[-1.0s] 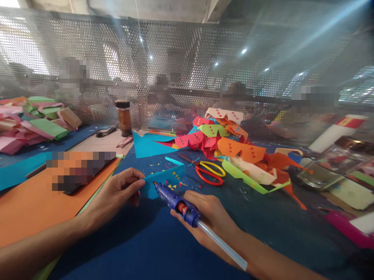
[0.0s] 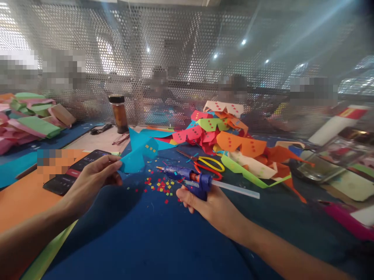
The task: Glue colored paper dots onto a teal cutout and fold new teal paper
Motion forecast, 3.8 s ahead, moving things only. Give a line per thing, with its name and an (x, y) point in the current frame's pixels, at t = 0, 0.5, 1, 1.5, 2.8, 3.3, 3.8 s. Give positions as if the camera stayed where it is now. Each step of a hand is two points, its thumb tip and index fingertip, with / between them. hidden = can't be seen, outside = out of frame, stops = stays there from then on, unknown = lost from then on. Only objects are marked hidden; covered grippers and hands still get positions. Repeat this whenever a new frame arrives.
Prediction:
teal paper glasses with yellow dots: (141, 155) (139, 156) (140, 158) (141, 158) (153, 172) stops
blue hot glue gun: (189, 178) (183, 185) (181, 186) (183, 184) (174, 201) stops
left hand: (125, 162)/(124, 166) (122, 162)/(122, 165) (122, 162)/(123, 166) (123, 165)/(124, 167) (133, 181)/(132, 183) stops
right hand: (177, 189)/(183, 198) (175, 197)/(179, 199) (174, 198)/(177, 198) (174, 195)/(178, 199) (163, 208)/(177, 217) stops

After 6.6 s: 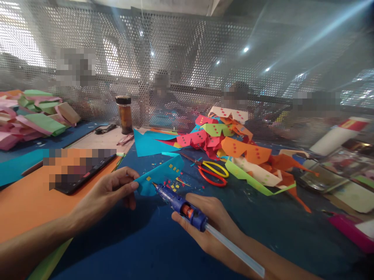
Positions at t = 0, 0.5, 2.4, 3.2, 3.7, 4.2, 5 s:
teal paper glasses with yellow dots: (160, 173) (160, 174) hidden (148, 159) (155, 166) (161, 178) (163, 181)
blue hot glue gun: (182, 207) (185, 205) (202, 187) (199, 192) (199, 202) (189, 222) (185, 221)
right hand: (174, 215)/(191, 223) (175, 212)/(191, 222) (194, 195)/(195, 199) (192, 200)/(199, 208) (188, 208)/(199, 218) (191, 222)/(198, 229) (188, 222)/(191, 227)

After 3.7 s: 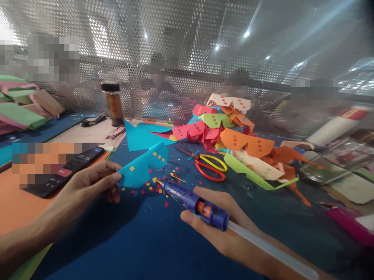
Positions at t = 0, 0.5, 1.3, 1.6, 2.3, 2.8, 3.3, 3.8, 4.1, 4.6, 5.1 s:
teal paper glasses with yellow dots: (146, 163) (152, 177) (154, 180) (153, 180) (153, 178) (150, 174) stops
blue hot glue gun: (196, 205) (183, 231) (179, 229) stops
left hand: (123, 174)/(123, 178) (128, 183)/(128, 186) (128, 186)/(129, 191) (128, 187)/(128, 193) (128, 185)/(128, 190) (127, 182)/(126, 187) stops
right hand: (183, 212)/(195, 223) (185, 232)/(193, 239) (182, 231)/(186, 235) (182, 230)/(185, 233) (180, 233)/(188, 238) (182, 228)/(190, 237) (183, 225)/(190, 237) (182, 226)/(191, 237) stops

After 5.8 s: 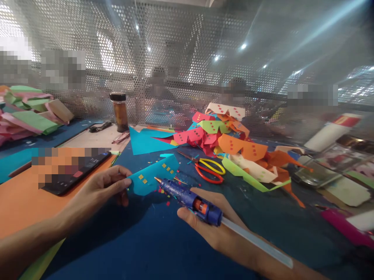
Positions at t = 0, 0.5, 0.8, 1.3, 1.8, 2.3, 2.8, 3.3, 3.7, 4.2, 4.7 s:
teal paper glasses with yellow dots: (154, 173) (143, 158) (145, 160) (145, 161) (146, 161) (151, 171) (153, 180) (154, 182) stops
blue hot glue gun: (192, 201) (188, 195) (181, 199) (178, 199) (183, 197) (185, 219) (180, 230) stops
left hand: (136, 178)/(133, 183) (126, 167)/(124, 170) (126, 170)/(125, 173) (127, 170)/(126, 173) (127, 170)/(126, 173) (133, 174)/(131, 179) (133, 178)/(132, 182) (133, 179)/(133, 183) stops
right hand: (179, 209)/(193, 218) (179, 204)/(188, 215) (173, 208)/(186, 217) (171, 209)/(185, 219) (173, 205)/(185, 215) (184, 221)/(193, 226) (182, 228)/(190, 232) (179, 227)/(187, 229) (181, 228)/(186, 229) stops

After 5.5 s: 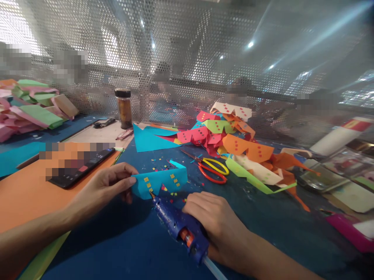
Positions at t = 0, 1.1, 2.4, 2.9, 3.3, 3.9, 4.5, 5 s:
teal paper glasses with yellow dots: (161, 180) (160, 180) (157, 175) (155, 167) (157, 172) (186, 189) (197, 200) (195, 202)
blue hot glue gun: (181, 228) (181, 227) (187, 224) (212, 197) (232, 221) (240, 239) stops
left hand: (140, 177)/(139, 182) (141, 176)/(139, 181) (139, 174)/(137, 179) (135, 170)/(134, 174) (139, 176)/(135, 178) (163, 186)/(161, 185) (173, 191)/(169, 184) (174, 192)/(165, 193)
right hand: (183, 227)/(188, 227) (183, 227)/(189, 227) (187, 221)/(193, 224) (214, 201)/(209, 195) (239, 234)/(237, 219) (262, 204)/(246, 189) (231, 189)/(228, 199) (226, 193)/(225, 203)

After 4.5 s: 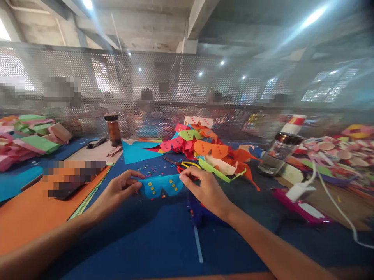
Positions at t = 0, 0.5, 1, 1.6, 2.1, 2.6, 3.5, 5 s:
teal paper glasses with yellow dots: (162, 185) (161, 187) (159, 184) (159, 188) (160, 188) (157, 184) (154, 185) (155, 178)
left hand: (145, 181)/(145, 179) (146, 182)/(142, 185) (145, 180)/(144, 181) (143, 181)/(144, 180) (142, 180)/(146, 177) (139, 178)/(144, 170) (133, 175)/(141, 172) (158, 183)/(158, 185)
right hand: (182, 174)/(182, 181) (180, 178)/(181, 185) (178, 176)/(174, 177) (179, 180)/(173, 180) (179, 181)/(175, 182) (180, 179)/(177, 178) (176, 175)/(168, 172) (165, 200)/(152, 197)

